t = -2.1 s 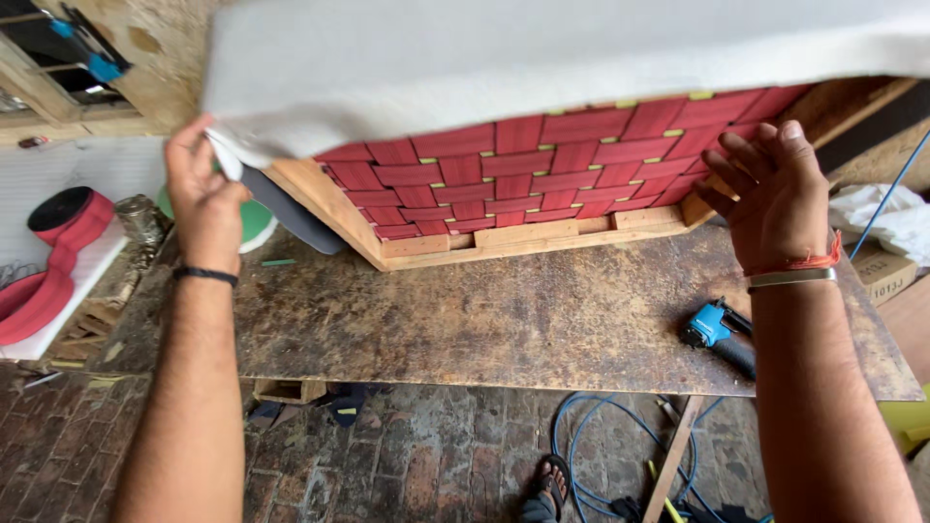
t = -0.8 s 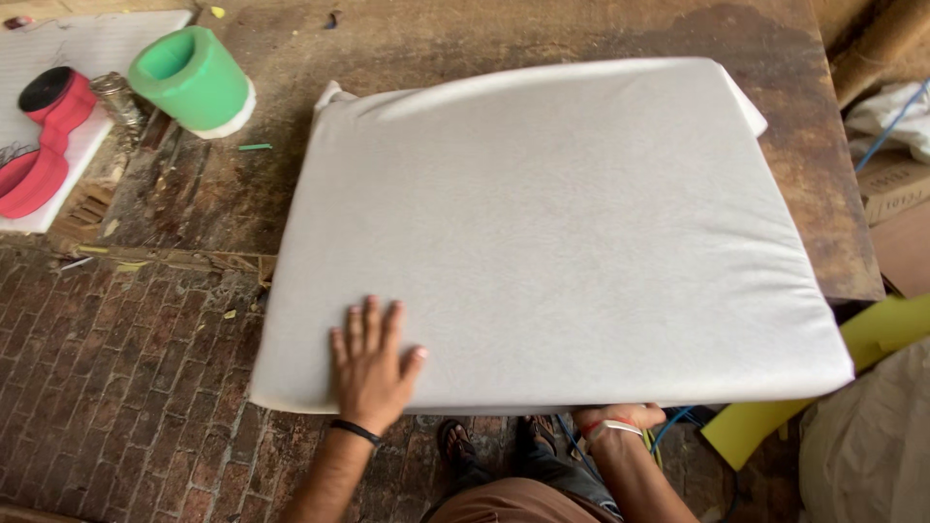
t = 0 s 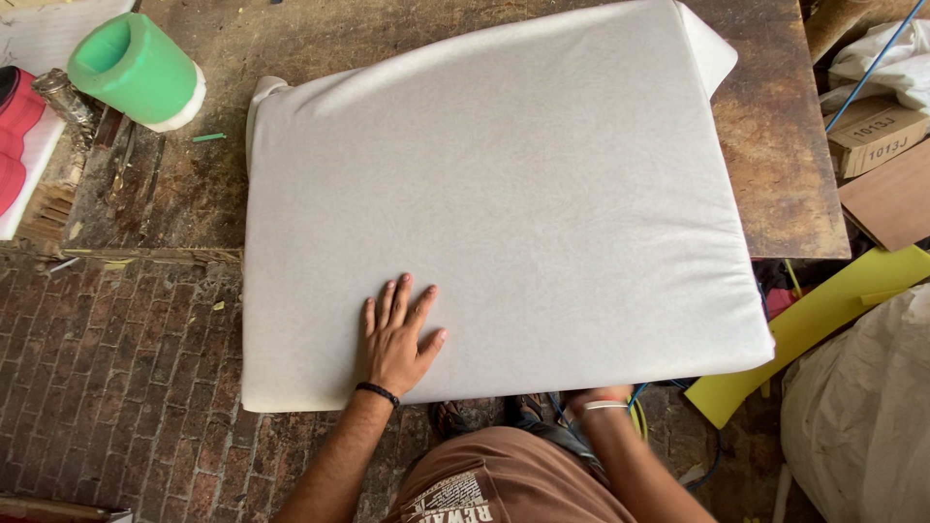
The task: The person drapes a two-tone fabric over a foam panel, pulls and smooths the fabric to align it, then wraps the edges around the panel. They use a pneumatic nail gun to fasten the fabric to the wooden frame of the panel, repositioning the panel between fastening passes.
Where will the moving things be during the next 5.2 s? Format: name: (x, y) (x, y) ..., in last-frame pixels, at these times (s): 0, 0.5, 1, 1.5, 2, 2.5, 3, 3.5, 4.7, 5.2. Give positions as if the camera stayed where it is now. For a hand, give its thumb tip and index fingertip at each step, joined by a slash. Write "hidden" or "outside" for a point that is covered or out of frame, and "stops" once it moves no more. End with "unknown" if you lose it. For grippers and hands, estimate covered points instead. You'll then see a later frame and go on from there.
white fabric-covered foam panel with wooden frame: (497, 225) (497, 223) (514, 218) (510, 214) (385, 313) (319, 434) (319, 445) (247, 500) outside outside
left hand: (442, 331)/(429, 286) (398, 277)/(376, 239) (270, 289)/(239, 297) (249, 352)/(269, 372) outside outside outside/(266, 518) outside outside outside
right hand: (598, 334)/(589, 319) (736, 192)/(731, 190) (674, 189)/(673, 191) (675, 154)/(670, 156) (475, 267)/(470, 265) (333, 380)/(337, 376) (330, 399)/(339, 394) (253, 462)/(272, 462) outside (272, 482)/(204, 512)

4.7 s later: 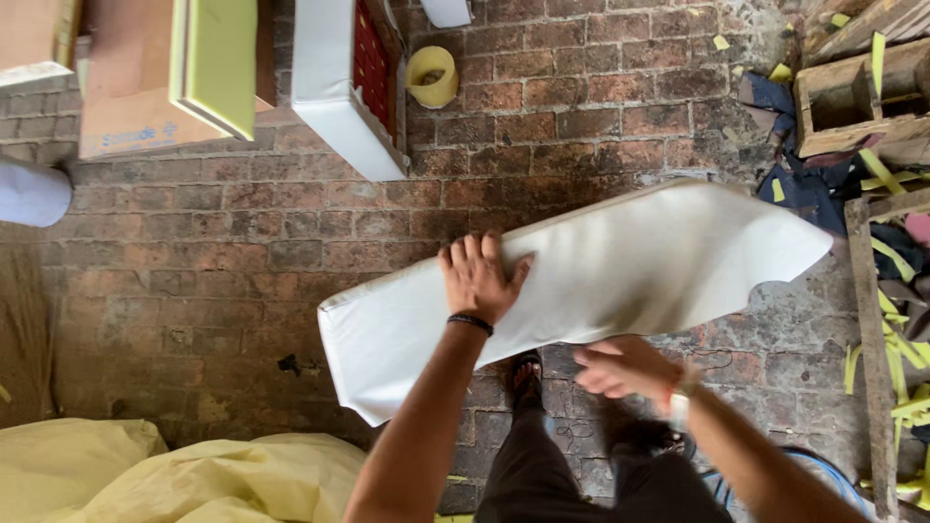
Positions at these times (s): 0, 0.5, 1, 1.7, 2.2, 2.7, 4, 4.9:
white fabric-covered foam panel with wooden frame: (559, 288) (566, 260) (500, 265) (503, 269) (514, 266) (513, 273) (502, 283) (488, 275)
left hand: (527, 257)/(487, 233) (614, 287)/(558, 232) (585, 293)/(571, 242) (589, 289)/(573, 244) (577, 269)/(570, 255) (602, 245)/(584, 252) (545, 246)/(539, 236) (484, 237)/(487, 242)
right hand: (581, 348)/(578, 354) (670, 311)/(624, 230) (657, 267)/(598, 233) (683, 241)/(674, 250) (666, 230)/(642, 214) (679, 250)/(651, 217) (606, 191)/(584, 177) (537, 216)/(533, 210)

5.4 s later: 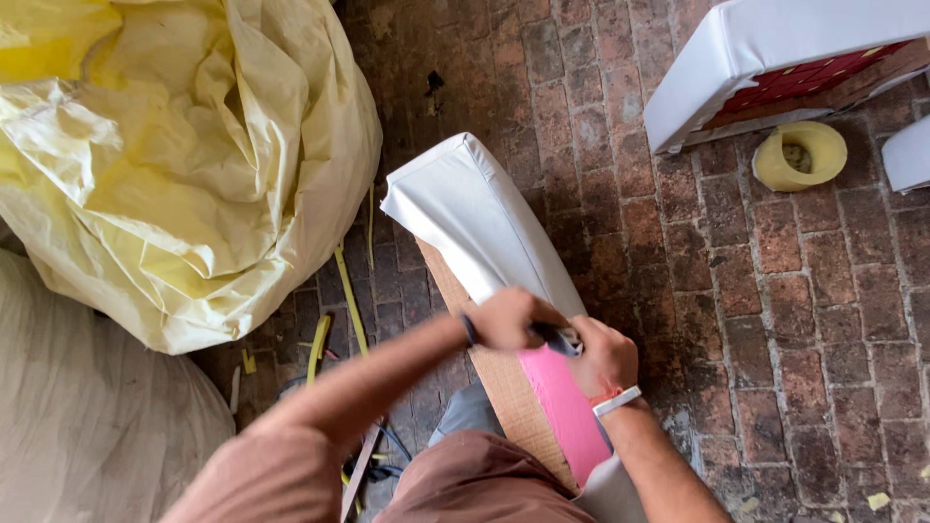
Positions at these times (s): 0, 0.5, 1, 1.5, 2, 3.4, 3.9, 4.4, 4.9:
white fabric-covered foam panel with wooden frame: (516, 305) (514, 317) (541, 365) (533, 346) (540, 372) (548, 345) (544, 370) (534, 390) (536, 376)
left hand: (540, 321)/(560, 306) (573, 324)/(574, 322) (588, 427)/(610, 399) (555, 442)/(574, 428) (557, 478)/(571, 466) (563, 473)/(568, 470) (563, 235)/(564, 225) outside (545, 489)/(577, 494)
right hand: (558, 333)/(563, 319) (569, 361)/(576, 359) outside (592, 510)/(621, 489) (593, 505)/(587, 487) (582, 505)/(586, 500) outside outside (551, 519)/outside

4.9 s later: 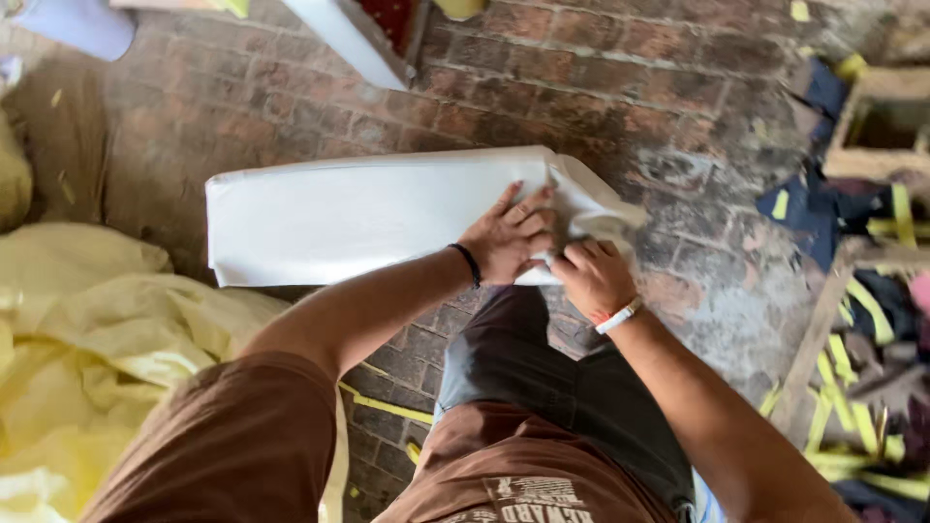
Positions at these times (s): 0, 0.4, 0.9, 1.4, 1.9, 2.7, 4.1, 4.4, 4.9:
white fabric-covered foam panel with wooden frame: (407, 218) (405, 223) (483, 268) (460, 280) (463, 248) (435, 227) (380, 252) (381, 266) (410, 229)
blue pneumatic nail gun: hidden hidden outside outside (513, 368) (514, 346) outside hidden hidden
left hand: (536, 269)/(552, 240) (534, 264)/(543, 245) (517, 267)/(522, 243) (528, 267)/(535, 247) (560, 251)/(568, 230) (580, 256)/(589, 239) (593, 287)/(573, 268) (470, 261)/(482, 244) (254, 220)/(252, 219)
right hand: (558, 273)/(562, 271) (677, 469)/(680, 467) outside unknown

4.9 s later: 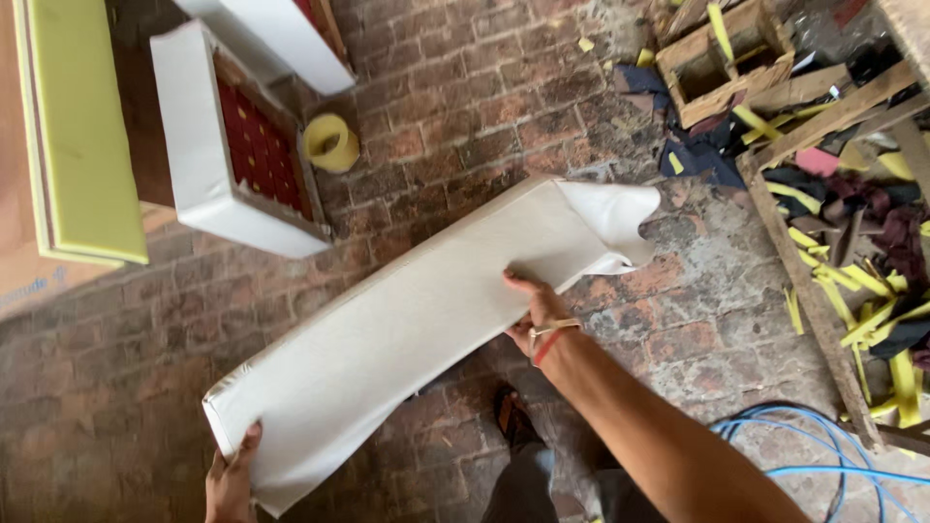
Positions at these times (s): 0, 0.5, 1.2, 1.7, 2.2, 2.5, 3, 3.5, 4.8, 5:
white fabric-covered foam panel with wooden frame: (421, 327) (609, 205) (675, 196) (688, 204) (685, 201) (683, 197) (683, 195) (681, 196) (639, 209) (643, 210)
left hand: (254, 424)/(247, 429) (417, 329)/(393, 320) (540, 363)/(536, 294) (602, 320)/(609, 303) (621, 301)/(631, 293) (617, 289)/(629, 283) (601, 285)/(600, 282) (616, 309)/(616, 304) (593, 288)/(621, 232) (596, 288)/(621, 232)
right hand: (510, 272)/(516, 282) (708, 145)/(705, 166) (713, 196)/(791, 181) (672, 295)/(670, 262) (676, 279)/(679, 266) (644, 278)/(652, 262) (657, 276)/(649, 256) (646, 292)/(664, 283) (916, 260)/outside outside

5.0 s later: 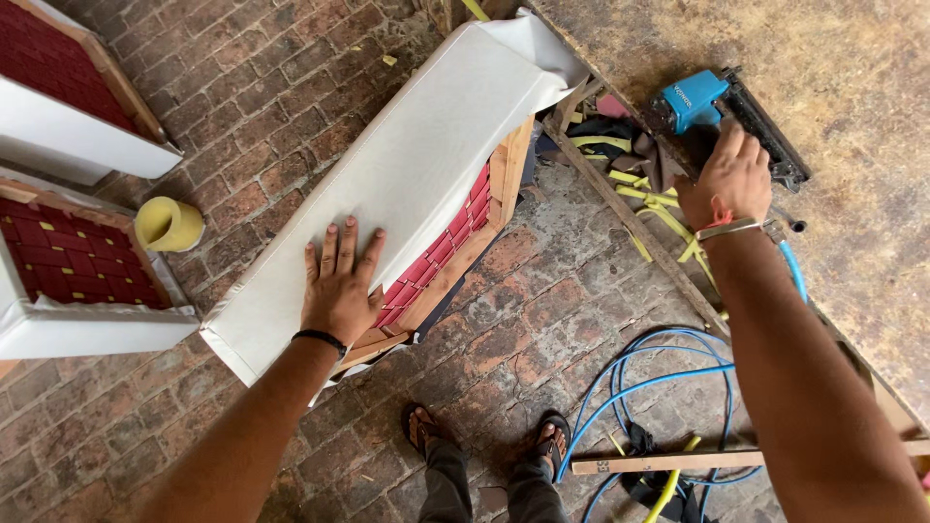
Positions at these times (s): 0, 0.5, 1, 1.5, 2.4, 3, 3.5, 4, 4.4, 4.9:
white fabric-covered foam panel with wooden frame: (395, 203) (405, 188) (387, 220) (383, 224) (370, 251) (367, 258) (363, 256) (383, 237) (395, 210) (402, 210)
blue pneumatic nail gun: (722, 128) (535, 289) (402, 329) (406, 361) (376, 401) (348, 406) (352, 409) (475, 321) (706, 101) (731, 117)
left hand: (383, 288)/(380, 229) (378, 279)/(377, 220) (381, 281)/(379, 224) (330, 331)/(321, 280) (312, 370)/(309, 309) (299, 371)/(305, 306) (299, 373)/(306, 307) (323, 368)/(298, 307) (442, 251)/(433, 188) (455, 241)/(450, 173)
right hand: (675, 182)/(734, 121) (543, 284)/(530, 280) (411, 306)/(395, 313) (416, 346)/(403, 352) (371, 415)/(374, 396) (351, 423)/(346, 410) (353, 424)/(356, 417) (469, 339)/(478, 308) (680, 135)/(692, 62) (628, 197)/(558, 146)

